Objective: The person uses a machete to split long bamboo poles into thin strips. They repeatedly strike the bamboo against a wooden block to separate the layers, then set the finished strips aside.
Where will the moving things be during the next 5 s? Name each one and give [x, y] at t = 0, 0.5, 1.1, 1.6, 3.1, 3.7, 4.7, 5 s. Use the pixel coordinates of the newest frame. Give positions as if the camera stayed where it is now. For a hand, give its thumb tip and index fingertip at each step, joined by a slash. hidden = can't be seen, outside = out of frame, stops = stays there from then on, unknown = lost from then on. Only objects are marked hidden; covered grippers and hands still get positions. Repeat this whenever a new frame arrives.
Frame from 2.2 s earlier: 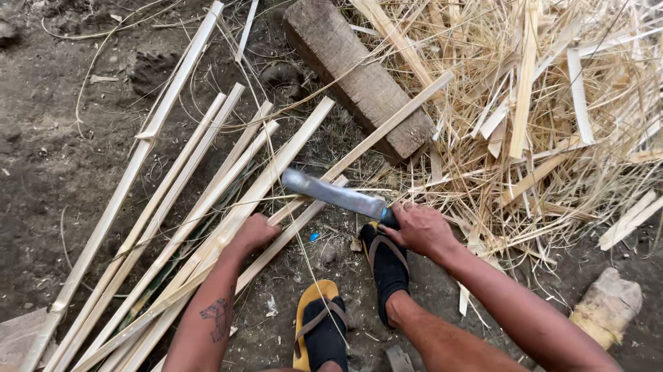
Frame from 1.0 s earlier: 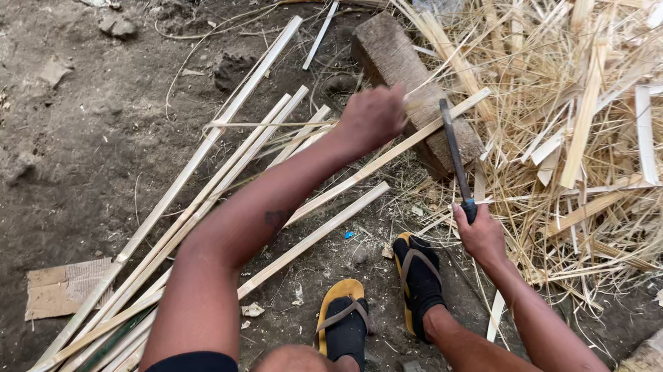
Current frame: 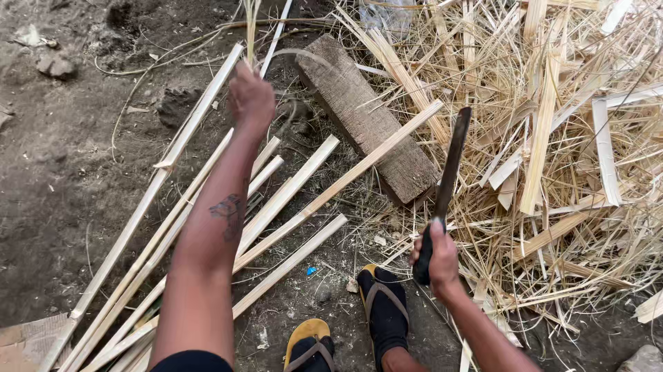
machete with dark handle: [444, 194] [451, 200] [444, 202] [431, 208] [477, 214] [483, 271] stops
long bamboo strip with green back: [259, 248] [259, 248] [259, 248] [259, 248] [259, 248] [184, 318] [319, 248] [437, 195]
bunch of thin bamboo shavings: [252, 57] [394, 20] [376, 197] [381, 196] hidden hidden hidden hidden
left hand: [251, 76]/[254, 78] [431, 41]/[424, 28] [392, 198]/[385, 170] [391, 201]/[389, 202] [318, 250]/[307, 223] [193, 320]/[190, 311] [306, 260]/[304, 263] [387, 243]/[370, 218]
right hand: [433, 221]/[422, 234] [425, 242]/[433, 240] [440, 250]/[444, 245] [439, 251]/[441, 257] [473, 262]/[491, 267] [400, 292]/[406, 265] [513, 245]/[544, 261] [520, 260]/[539, 291]

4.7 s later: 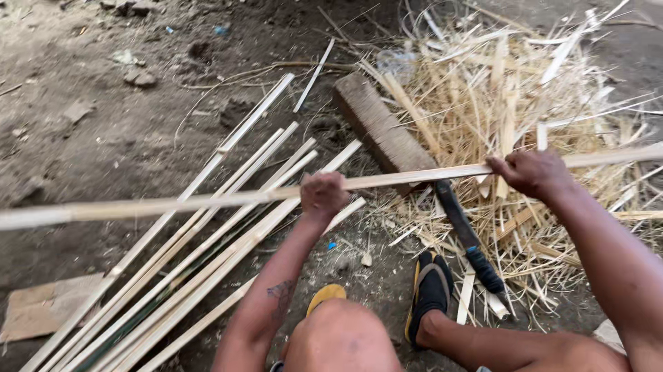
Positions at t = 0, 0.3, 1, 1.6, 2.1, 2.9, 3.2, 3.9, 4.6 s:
machete with dark handle: [463, 229] [463, 229] [463, 229] [463, 229] [463, 229] [467, 196] [468, 184] [433, 195] [320, 187]
long bamboo strip with green back: [342, 185] [422, 146] [530, 208] [548, 183] [479, 224] [462, 157] [394, 151] [265, 229] [287, 213]
left hand: [336, 180]/[334, 183] [401, 151]/[390, 133] [559, 195]/[565, 204] [598, 178]/[599, 188] [523, 187]/[526, 192] [483, 138]/[470, 147] [420, 156]/[412, 155] [282, 213]/[269, 217] [291, 194]/[291, 193]
right hand: [488, 162]/[511, 181] [493, 172]/[509, 201] [588, 214]/[587, 246] [626, 308]/outside [524, 233]/[525, 227] [498, 139]/[481, 151] [453, 191]/[457, 201] [437, 216]/[449, 217] [315, 212]/[330, 204]

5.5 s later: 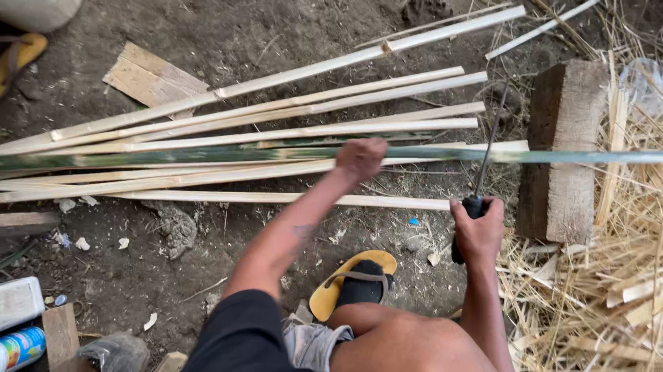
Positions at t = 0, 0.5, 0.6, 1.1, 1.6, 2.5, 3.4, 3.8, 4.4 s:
machete with dark handle: [481, 181] [493, 211] [511, 215] [573, 258] [567, 227] [524, 232] [608, 234] [602, 228] [524, 237]
long bamboo strip with green back: [337, 154] [366, 171] [380, 169] [391, 184] [421, 189] [419, 200] [431, 193] [400, 188] [392, 191]
left hand: [374, 146]/[374, 157] [399, 186]/[402, 164] [417, 178]/[420, 171] [415, 200]/[402, 188] [442, 199]/[432, 196] [430, 208]/[422, 202] [455, 204]/[442, 194] [422, 199]/[411, 189] [404, 197]/[394, 192]
right hand: [452, 203]/[474, 206] [464, 237]/[489, 241] [475, 246]/[500, 252] [526, 289]/[555, 301] [507, 266]/[519, 270] [502, 273]/[516, 281] [545, 265]/[551, 278] [551, 262]/[568, 271] [529, 275]/[541, 276]

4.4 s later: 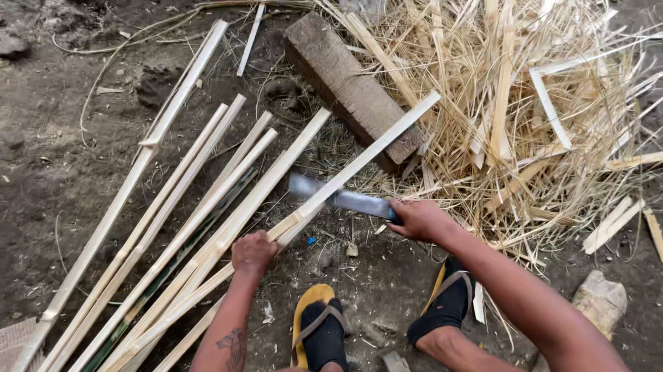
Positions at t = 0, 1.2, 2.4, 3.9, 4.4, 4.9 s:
machete with dark handle: [354, 202] [408, 199] [491, 167] [428, 159] [351, 197] [390, 145]
long bamboo strip with green back: [259, 246] [272, 203] [287, 223] [279, 212] [285, 214] [255, 219]
left hand: [271, 241]/[262, 245] [283, 204]/[280, 192] [306, 217]/[299, 219] [308, 201]/[302, 212] [306, 206]/[297, 210] [272, 220]/[264, 226]
right hand: [393, 213]/[403, 202] [415, 249]/[430, 240] [444, 214]/[456, 213] [420, 206]/[439, 198] [377, 226]/[390, 215] [415, 189]/[423, 181]

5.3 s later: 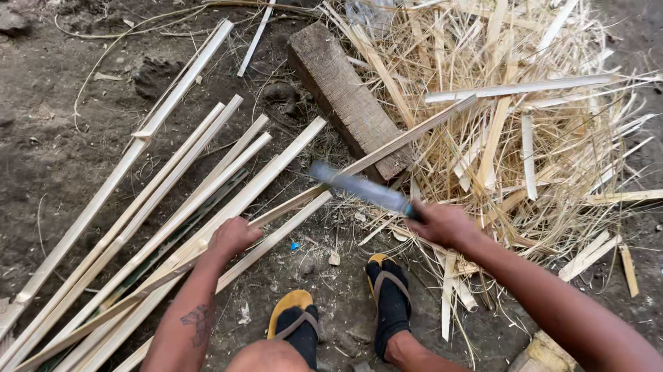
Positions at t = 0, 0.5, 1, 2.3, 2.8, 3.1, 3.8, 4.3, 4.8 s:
machete with dark handle: [373, 193] [351, 190] [356, 182] [350, 196] [343, 195] [511, 95] [389, 157] [388, 169] [334, 208]
long bamboo strip with green back: [238, 231] [263, 215] [271, 215] [237, 225] [241, 226] [245, 227] [260, 214] [257, 219] [273, 225]
left hand: [257, 231]/[245, 236] [276, 212]/[266, 221] [288, 207]/[282, 213] [241, 230]/[228, 240] [241, 235]/[227, 243] [242, 238]/[230, 245] [258, 214]/[260, 221] [270, 215]/[263, 216] [297, 211]/[289, 219]
right hand: [410, 222]/[422, 212] [377, 228]/[391, 223] [373, 224]/[389, 220] [387, 223]/[403, 217] [384, 225]/[395, 210] [495, 142]/[508, 149] [411, 197]/[424, 194] [401, 210]/[417, 209] [365, 238]/[378, 227]

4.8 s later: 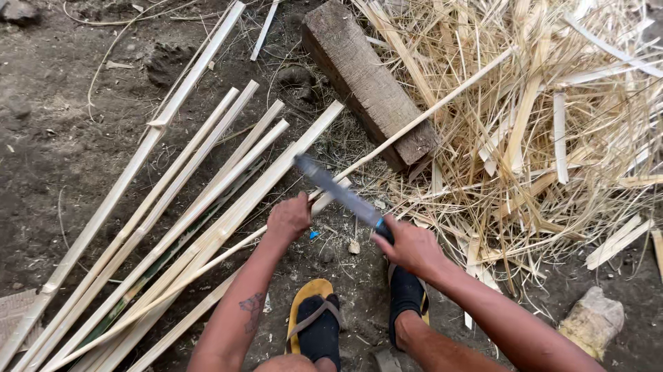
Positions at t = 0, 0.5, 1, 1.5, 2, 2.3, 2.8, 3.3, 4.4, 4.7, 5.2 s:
machete with dark handle: [348, 200] [414, 148] [467, 125] [504, 108] [347, 189] [350, 191] [348, 187] [419, 127] [477, 92] [447, 132] [447, 132]
long bamboo strip with green back: [285, 217] [271, 220] [269, 231] [262, 231] [279, 215] [273, 216] [262, 223] [298, 200] [286, 226] [231, 268] [144, 307]
left hand: [308, 203]/[301, 211] [289, 217]/[283, 224] [258, 234]/[255, 238] [247, 247]/[243, 245] [301, 202]/[294, 207] [294, 206]/[289, 214] [277, 220]/[274, 214] [343, 174]/[332, 182] [303, 216]/[300, 211] [249, 257]/[245, 258] [191, 265]/[189, 262]
right hand: [380, 231]/[392, 220] [422, 197]/[438, 194] [475, 163]/[494, 161] [501, 145]/[516, 151] [377, 227]/[389, 210] [387, 220]/[398, 208] [385, 220]/[392, 205] [425, 176]/[436, 176] [473, 137]/[497, 124] [396, 167]/[380, 141] [308, 143]/[315, 132]

